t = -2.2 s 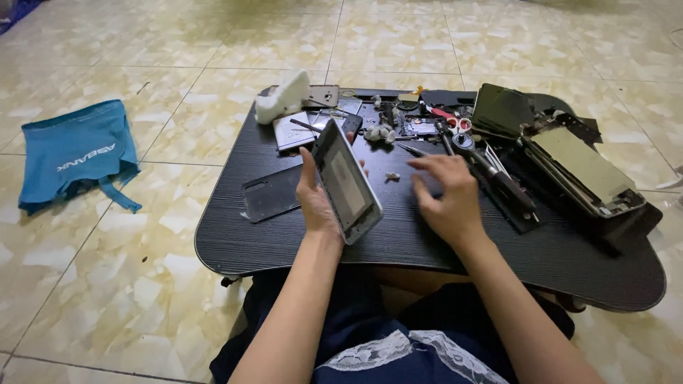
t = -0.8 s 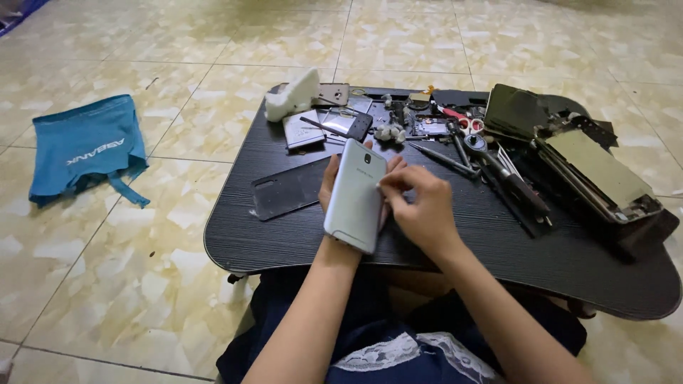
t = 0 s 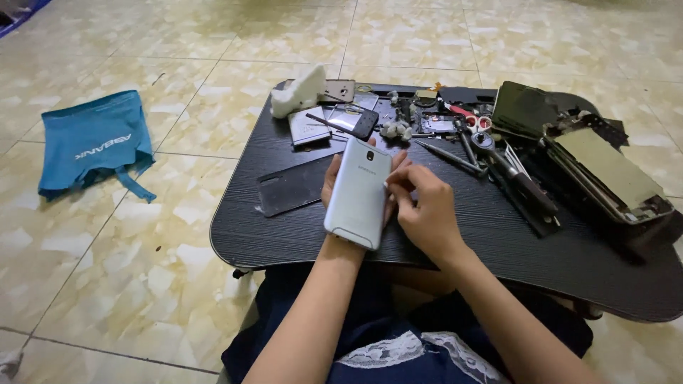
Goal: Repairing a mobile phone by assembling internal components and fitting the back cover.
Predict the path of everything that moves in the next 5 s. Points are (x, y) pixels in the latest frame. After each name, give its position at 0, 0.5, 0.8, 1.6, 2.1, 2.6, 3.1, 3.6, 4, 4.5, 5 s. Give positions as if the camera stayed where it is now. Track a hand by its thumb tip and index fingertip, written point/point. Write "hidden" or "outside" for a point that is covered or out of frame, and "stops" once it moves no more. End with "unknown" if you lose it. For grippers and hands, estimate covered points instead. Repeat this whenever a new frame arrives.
small cotton wad: (385, 183) (386, 192) (355, 195) (374, 162) (376, 161) hidden hidden hidden hidden (344, 228) (382, 164)
left hand: (335, 155)/(373, 135) (337, 157)/(373, 136) (336, 156)/(375, 137) (343, 157)/(371, 146) (348, 157)/(374, 144) (345, 155)/(372, 152) (344, 148)/(377, 153) (339, 150)/(375, 143) (344, 147)/(372, 153) (327, 149)/(384, 153) (336, 156)/(375, 140)
right hand: (389, 185)/(387, 184) (387, 193)/(398, 190) (359, 194)/(364, 190) (379, 169)/(376, 168) (382, 166)/(377, 165) (377, 147)/(372, 145) (364, 152)/(357, 151) (360, 181)/(354, 181) (360, 152)/(353, 152) (350, 221)/(344, 227) (388, 163)/(386, 162)

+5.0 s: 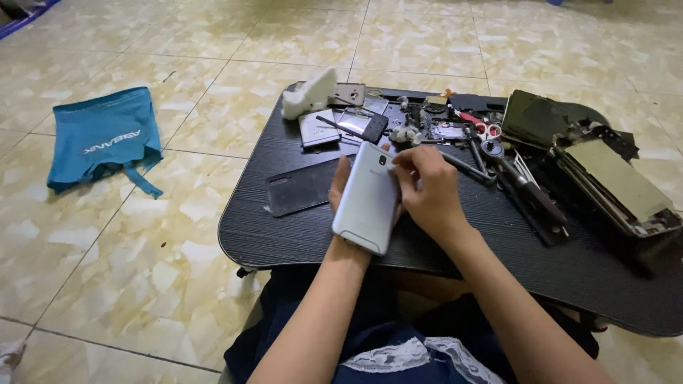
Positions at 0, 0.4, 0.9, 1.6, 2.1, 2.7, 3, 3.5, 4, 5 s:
silver-blue Samsung phone housing: (367, 197) (358, 196) (370, 192) (364, 193) (366, 190) (357, 184) (357, 189) (359, 192) stops
small cotton wad: (391, 166) (380, 225) (357, 228) (375, 225) (352, 222) (400, 211) (439, 176) (459, 175) (453, 193) hidden
left hand: (344, 158)/(383, 143) (325, 160)/(369, 138) (346, 156)/(379, 143) (337, 156)/(371, 140) (340, 154)/(378, 142) (329, 144)/(364, 129) (332, 147)/(367, 131) (333, 149)/(371, 134) (331, 149)/(374, 136) (338, 150)/(374, 136)
right hand: (397, 166)/(395, 164) (384, 226)/(381, 222) (361, 226)/(358, 223) (380, 226)/(378, 219) (356, 225)/(350, 214) (405, 215)/(404, 208) (439, 178)/(441, 168) (474, 172)/(465, 163) (474, 183)/(472, 164) (435, 143)/(428, 134)

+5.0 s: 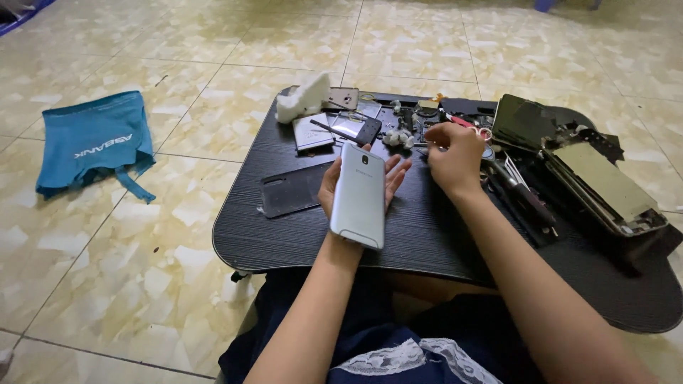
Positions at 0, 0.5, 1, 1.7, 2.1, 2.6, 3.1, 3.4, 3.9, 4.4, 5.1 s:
silver-blue Samsung phone housing: (359, 195) (359, 195) (359, 196) (365, 197) (397, 196) (426, 186) (425, 187) (426, 187) (405, 190) (406, 195) (415, 211)
left hand: (336, 153)/(371, 139) (333, 154)/(372, 140) (335, 153)/(373, 141) (353, 154)/(374, 142) (419, 149)/(376, 142) (389, 160)/(396, 166) (395, 172)/(404, 176) (394, 171)/(401, 176) (360, 156)/(410, 157) (367, 154)/(413, 166) (400, 163)/(429, 181)
right hand: (431, 146)/(425, 137) (435, 142)/(434, 135) (438, 146)/(437, 139) (418, 167)/(411, 175) (425, 170)/(406, 199) (452, 185)/(440, 173) (454, 181)/(430, 178) (464, 178)/(432, 180) (436, 186)/(433, 168) (430, 189)/(439, 171) (418, 189)/(408, 174)

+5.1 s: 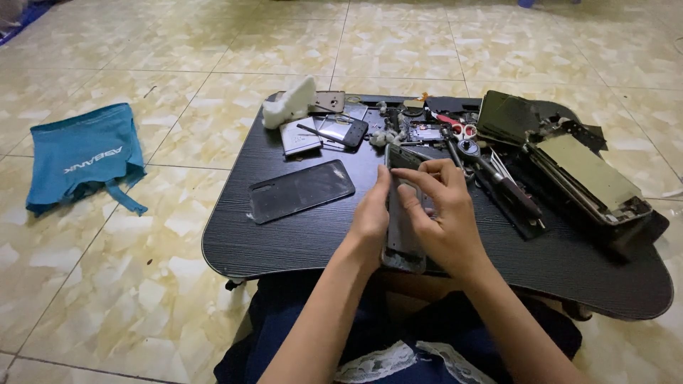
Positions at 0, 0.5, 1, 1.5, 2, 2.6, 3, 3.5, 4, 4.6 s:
silver-blue Samsung phone housing: (402, 209) (401, 208) (378, 184) (400, 188) (394, 188) (394, 193) (399, 196) (401, 197) (410, 175) (372, 172)
left hand: (384, 163)/(414, 180) (382, 165)/(406, 184) (334, 153)/(382, 146) (357, 157)/(394, 185) (353, 160)/(381, 197) (352, 162)/(378, 204) (362, 158)/(388, 206) (368, 161)/(387, 210) (370, 162)/(401, 182) (328, 157)/(393, 147)
right hand: (403, 188)/(393, 173) (400, 186)/(390, 175) (426, 178)/(404, 192) (432, 186)/(419, 194) (430, 183)/(415, 194) (428, 197)/(414, 202) (430, 214)/(415, 212) (430, 220)/(416, 215) (437, 192)/(426, 189) (371, 201)/(387, 169)

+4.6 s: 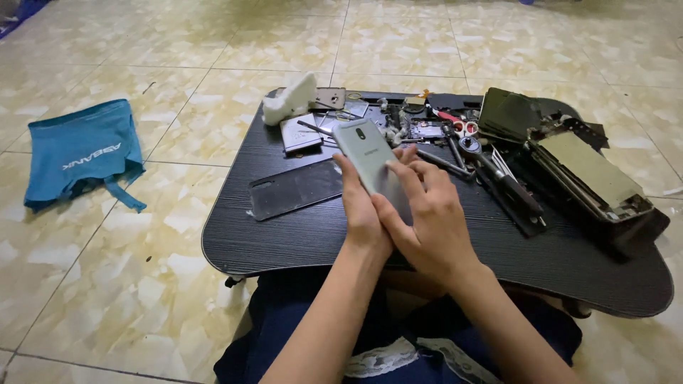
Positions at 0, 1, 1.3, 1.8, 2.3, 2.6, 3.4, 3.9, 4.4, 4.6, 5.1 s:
silver-blue Samsung phone housing: (374, 169) (376, 189) (373, 185) (369, 162) (367, 180) (406, 159) (417, 174) (421, 174) stops
left hand: (328, 154)/(395, 143) (326, 172)/(381, 144) (315, 166)/(370, 147) (312, 160)/(368, 143) (341, 163)/(385, 147) (376, 158)/(392, 159) (389, 178)/(402, 183) (391, 175)/(403, 178) (392, 176)/(404, 177) (391, 176)/(403, 175) (431, 183)/(397, 147)
right hand: (372, 197)/(389, 165) (401, 191)/(391, 162) (373, 214)/(385, 178) (378, 206)/(378, 167) (378, 218)/(380, 178) (444, 159)/(404, 163) (482, 165)/(420, 167) (484, 168)/(425, 165) (496, 169)/(433, 159) (489, 166)/(432, 158) (488, 172)/(432, 163)

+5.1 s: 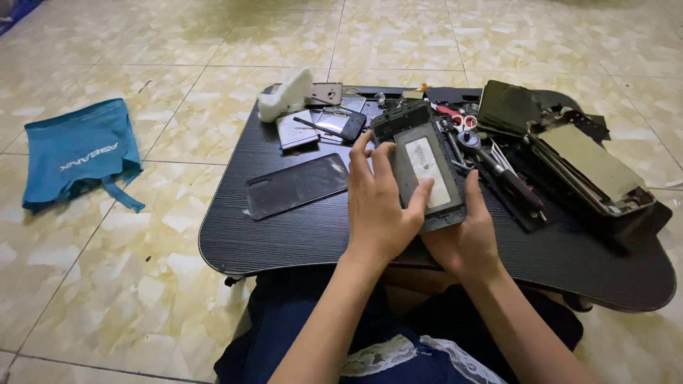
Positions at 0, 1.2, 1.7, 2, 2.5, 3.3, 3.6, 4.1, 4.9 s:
silver-blue Samsung phone housing: (419, 166) (408, 184) (404, 190) (403, 188) (396, 198) stops
large white cotton pad: (285, 96) (285, 96) (285, 96) (285, 96) (285, 96) (285, 96) (285, 96) (292, 67) (304, 74)
left hand: (429, 180)/(394, 144) (330, 177)/(322, 154) (324, 181)/(321, 170) (325, 181)/(323, 174) (326, 180)/(324, 173) (333, 134)/(332, 126) (323, 105)/(319, 98) (274, 72)/(270, 63) (293, 59)/(291, 60)
right hand: (487, 169)/(431, 160) (434, 175)/(416, 183) (436, 177)/(409, 192) (432, 178)/(410, 193) (405, 210)/(430, 238) (393, 127)/(394, 119) (382, 96)/(386, 89) (373, 47)/(370, 69) (345, 38)/(343, 51)

